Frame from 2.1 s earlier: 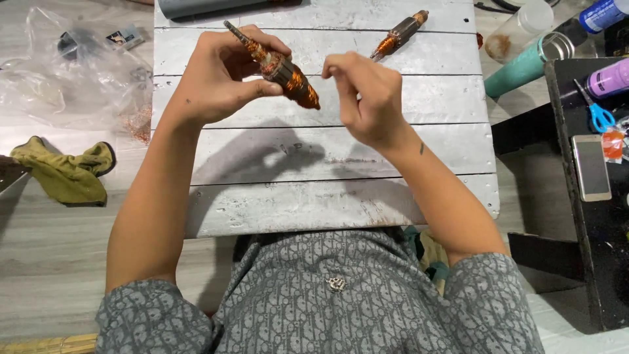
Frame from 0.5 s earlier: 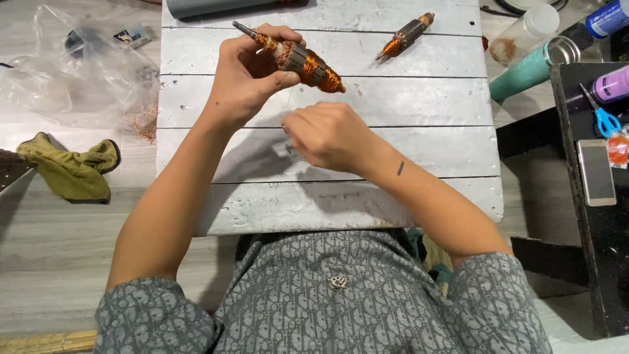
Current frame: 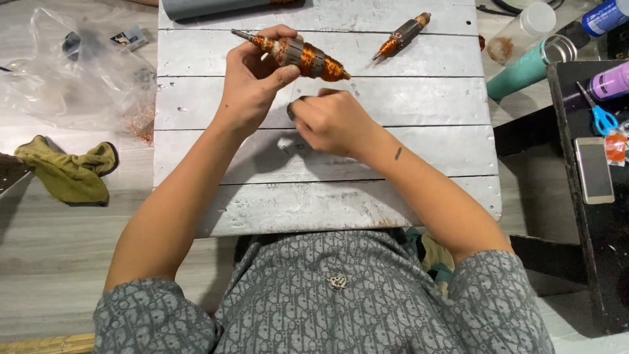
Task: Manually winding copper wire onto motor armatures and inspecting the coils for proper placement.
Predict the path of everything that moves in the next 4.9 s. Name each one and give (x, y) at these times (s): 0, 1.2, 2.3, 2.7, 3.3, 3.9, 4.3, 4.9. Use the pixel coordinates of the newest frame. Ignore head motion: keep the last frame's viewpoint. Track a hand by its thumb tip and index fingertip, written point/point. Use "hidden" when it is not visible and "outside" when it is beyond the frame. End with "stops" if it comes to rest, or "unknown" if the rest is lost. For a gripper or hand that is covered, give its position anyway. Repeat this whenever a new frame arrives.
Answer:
large copper-wound motor armature: (298, 55) (313, 75) (306, 71) (299, 60) (300, 63) (294, 57) (309, 92) (297, 70)
left hand: (300, 68)/(296, 39) (313, 89)/(311, 57) (311, 86)/(307, 61) (303, 72)/(296, 45) (305, 73)/(300, 45) (299, 69)/(294, 49) (311, 107)/(316, 77) (303, 85)/(299, 60)
right hand: (302, 114)/(307, 121) (343, 97)/(322, 82) (355, 55)/(344, 60) (300, 133)/(299, 138) (307, 126)/(310, 133) (299, 129)/(297, 133) (332, 67)/(324, 78) (332, 92)/(319, 100)

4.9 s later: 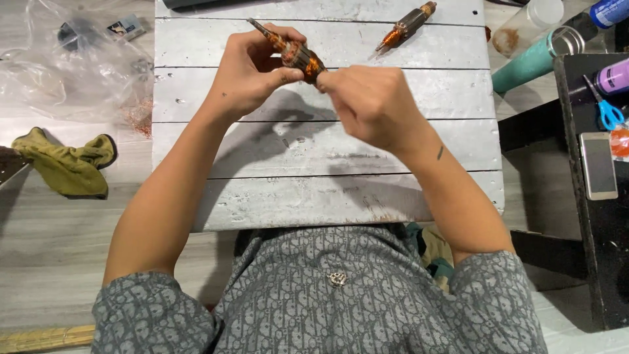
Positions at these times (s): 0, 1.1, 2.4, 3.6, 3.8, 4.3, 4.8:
large copper-wound motor armature: (299, 59) (310, 74) (297, 47) (299, 64) (293, 54) (302, 72) (307, 94)
left hand: (305, 74)/(301, 48) (316, 90)/(317, 62) (301, 62)/(292, 49) (300, 84)/(302, 51) (297, 69)/(290, 55) (299, 91)/(304, 57) (309, 115)/(314, 81)
right hand: (335, 82)/(322, 91) (358, 44)/(348, 53) (305, 112)/(311, 119) (306, 108)/(294, 103) (301, 124)/(295, 129) (310, 99)/(310, 102) (350, 42)/(340, 55)

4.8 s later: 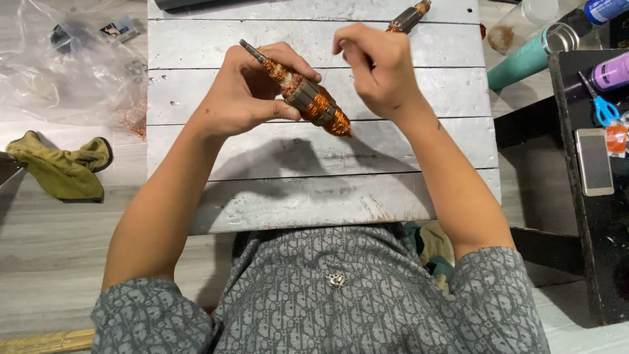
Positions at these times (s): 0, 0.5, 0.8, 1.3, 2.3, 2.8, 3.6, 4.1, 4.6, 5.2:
large copper-wound motor armature: (304, 94) (298, 69) (297, 54) (301, 63) (302, 61) (297, 52) (272, 25) (270, 27) (301, 63) (306, 75)
slim copper-wound motor armature: (406, 21) (406, 21) (406, 21) (406, 21) (406, 21) (406, 21) (382, 32) (352, 17) (349, 13) (340, 15)
left hand: (306, 115)/(311, 81) (301, 87)/(302, 56) (302, 73)/(297, 44) (300, 81)/(301, 46) (306, 75)/(302, 59) (306, 70)/(299, 56) (259, 38)/(261, 11) (277, 39)/(264, 11) (300, 82)/(303, 43) (311, 92)/(312, 61)
right hand: (347, 41)/(337, 54) (350, 42)/(342, 55) (292, 123)/(292, 123) (312, 89)/(311, 92) (359, 31)/(347, 43) (331, 87)/(326, 95) (332, 72)/(310, 75) (298, 80)/(297, 86) (313, 82)/(314, 72) (344, 52)/(333, 57)

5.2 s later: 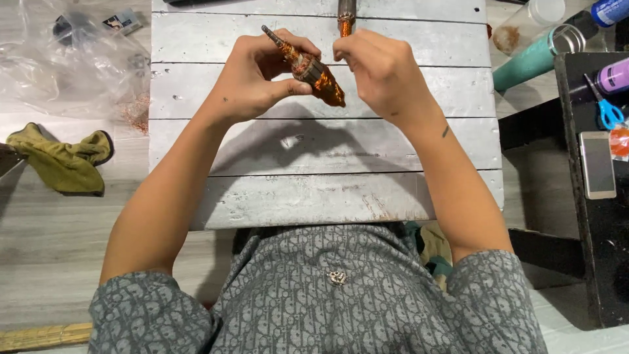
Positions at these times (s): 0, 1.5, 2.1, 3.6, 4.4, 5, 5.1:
large copper-wound motor armature: (311, 72) (301, 57) (298, 55) (312, 44) (243, 6) (230, 4) (234, 8)
slim copper-wound motor armature: (346, 12) (314, 9) stops
left hand: (316, 89)/(317, 57) (305, 74)/(303, 40) (306, 71)/(300, 43) (308, 35)/(320, 17) outside outside outside
right hand: (350, 49)/(338, 54) (300, 104)/(301, 110) (320, 82)/(311, 89) (334, 43)/(332, 46) (312, 79)/(294, 21) (318, 50)/(306, 56) (321, 48)/(309, 50)

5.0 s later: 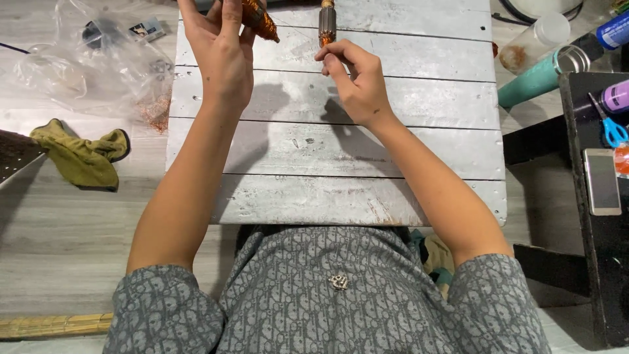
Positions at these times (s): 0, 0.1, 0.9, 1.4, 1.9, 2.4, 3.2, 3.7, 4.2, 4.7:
large copper-wound motor armature: (253, 13) (256, 16) (290, 38) (301, 49) (319, 58) (320, 53) (302, 37) (304, 40) (282, 28) (282, 26)
left hand: outside outside (289, 25)/(282, 2) (306, 40)/(315, 29) (313, 58)/(331, 37) (306, 48)/(320, 29) (284, 21)/(295, 18) (290, 26)/(298, 22) (267, 12)/(258, 21) (265, 12)/(255, 26)
right hand: (331, 57)/(319, 62) (334, 56)/(322, 57) (345, 40)/(338, 36) (337, 45)/(332, 50) (343, 38)/(338, 46) (333, 48)/(326, 44) (334, 76)/(342, 55) (344, 78)/(332, 84) (337, 88)/(361, 106) (349, 79)/(354, 111)

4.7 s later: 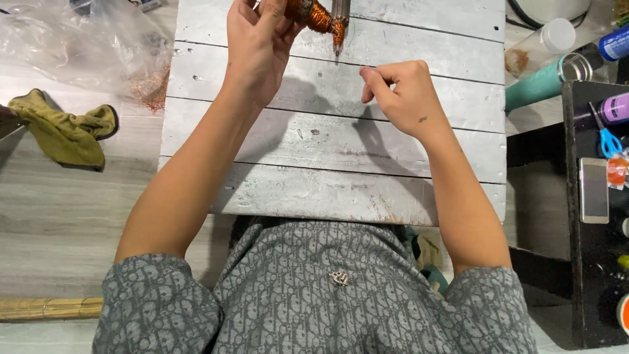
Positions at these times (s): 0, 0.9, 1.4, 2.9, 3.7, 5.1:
large copper-wound motor armature: (300, 8) (303, 3) outside (351, 75) (359, 87) (332, 45)
left hand: outside/(270, 5) outside outside (357, 57)/(360, 71) (365, 68)/(368, 73) (329, 26)/(328, 34)
right hand: (365, 71)/(367, 106) (335, 37)/(329, 61) (330, 57)/(323, 64) (379, 104)/(387, 127) (388, 120)/(378, 137) (363, 98)/(356, 103)

